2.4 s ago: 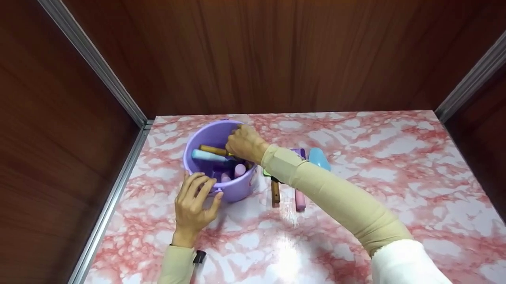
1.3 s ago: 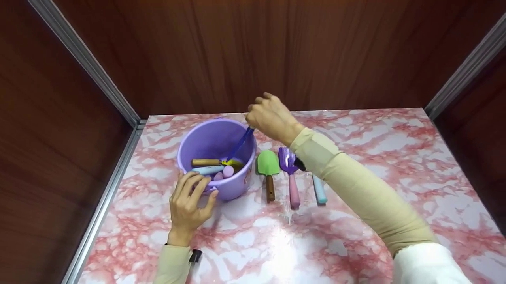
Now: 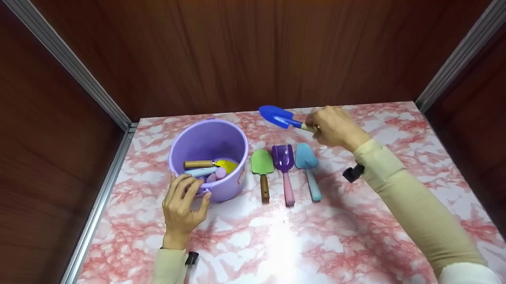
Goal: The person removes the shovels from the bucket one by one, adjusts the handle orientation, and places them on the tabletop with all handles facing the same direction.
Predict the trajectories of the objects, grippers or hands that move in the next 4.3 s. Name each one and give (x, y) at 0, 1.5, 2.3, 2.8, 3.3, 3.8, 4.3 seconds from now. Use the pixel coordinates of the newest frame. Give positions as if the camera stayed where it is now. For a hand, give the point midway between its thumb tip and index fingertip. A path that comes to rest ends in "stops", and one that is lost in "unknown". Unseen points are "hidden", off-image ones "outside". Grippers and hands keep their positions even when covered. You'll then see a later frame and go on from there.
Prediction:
dark blue shovel with wooden handle: (289, 121) (330, 153) (330, 166) (327, 169) stops
right hand: (319, 130) (337, 171) (335, 182) (334, 182) (337, 177) (330, 154) (283, 127)

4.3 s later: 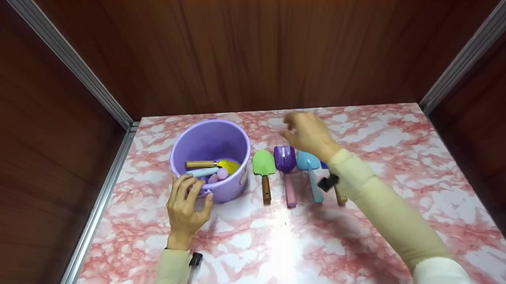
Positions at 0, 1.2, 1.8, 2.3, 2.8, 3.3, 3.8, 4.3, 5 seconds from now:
yellow shovel with wooden handle: (216, 164) (216, 164) (202, 162) (213, 159) (223, 157) (232, 155) (240, 143) (256, 132) (300, 143)
right hand: (285, 128) (209, 162) (213, 164) (224, 153) (229, 150) (239, 142) (258, 127) (275, 127) (318, 146)

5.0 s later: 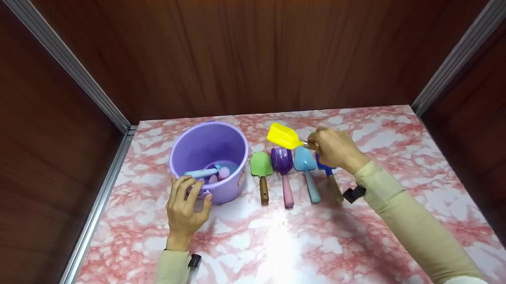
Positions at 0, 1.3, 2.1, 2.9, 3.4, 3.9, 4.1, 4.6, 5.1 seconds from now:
yellow shovel with wooden handle: (296, 142) (343, 161) (349, 165) (348, 163) (348, 163) (343, 163) stops
right hand: (314, 147) (350, 175) (356, 178) (354, 175) (356, 172) (344, 160) (327, 153) (286, 137) (240, 138)

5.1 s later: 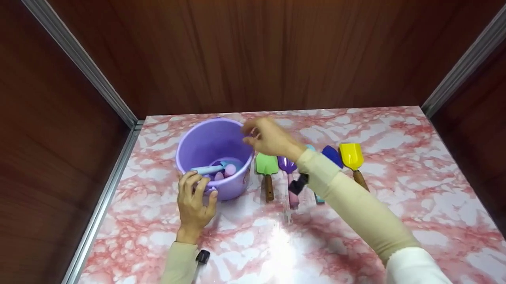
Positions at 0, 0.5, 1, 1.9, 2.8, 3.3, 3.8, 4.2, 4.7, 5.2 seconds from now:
light blue shovel with rounded square blade: (217, 168) (217, 168) (202, 168) hidden (240, 129) (230, 147) (243, 131) (252, 125) (270, 123) (297, 127)
right hand: (247, 135) (209, 160) (210, 170) (219, 150) (226, 141) (230, 130) (253, 121) (266, 122) (292, 126) (316, 135)

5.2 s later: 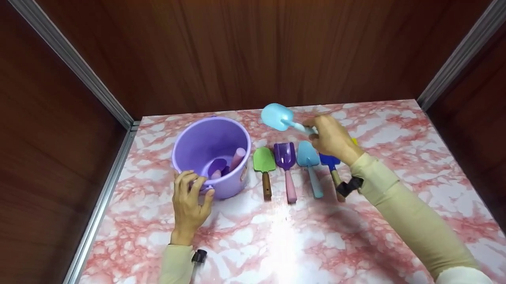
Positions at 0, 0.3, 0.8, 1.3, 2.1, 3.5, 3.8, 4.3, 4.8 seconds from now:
light blue shovel with rounded square blade: (291, 123) (305, 127) (326, 129) (345, 136) (373, 146) (380, 158) (376, 156) stops
right hand: (312, 131) (324, 137) (342, 144) (359, 149) (381, 161) (380, 171) (380, 170) (378, 158) (342, 128)

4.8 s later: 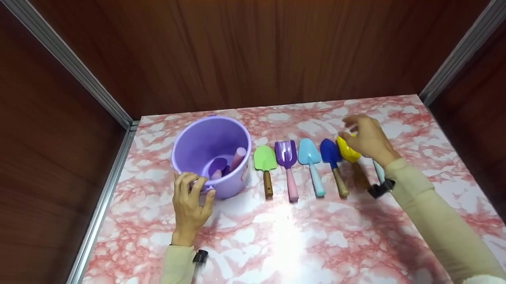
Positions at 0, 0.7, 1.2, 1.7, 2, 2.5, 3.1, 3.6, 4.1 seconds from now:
purple shovel with pink handle: (236, 163) (236, 163) (236, 163) (228, 169) (232, 158) (232, 152) (232, 141) (241, 132) (260, 114)
right hand: (344, 126) (287, 106) (239, 125) (237, 162) (225, 158) (226, 150) (230, 136) (252, 120) (283, 111)

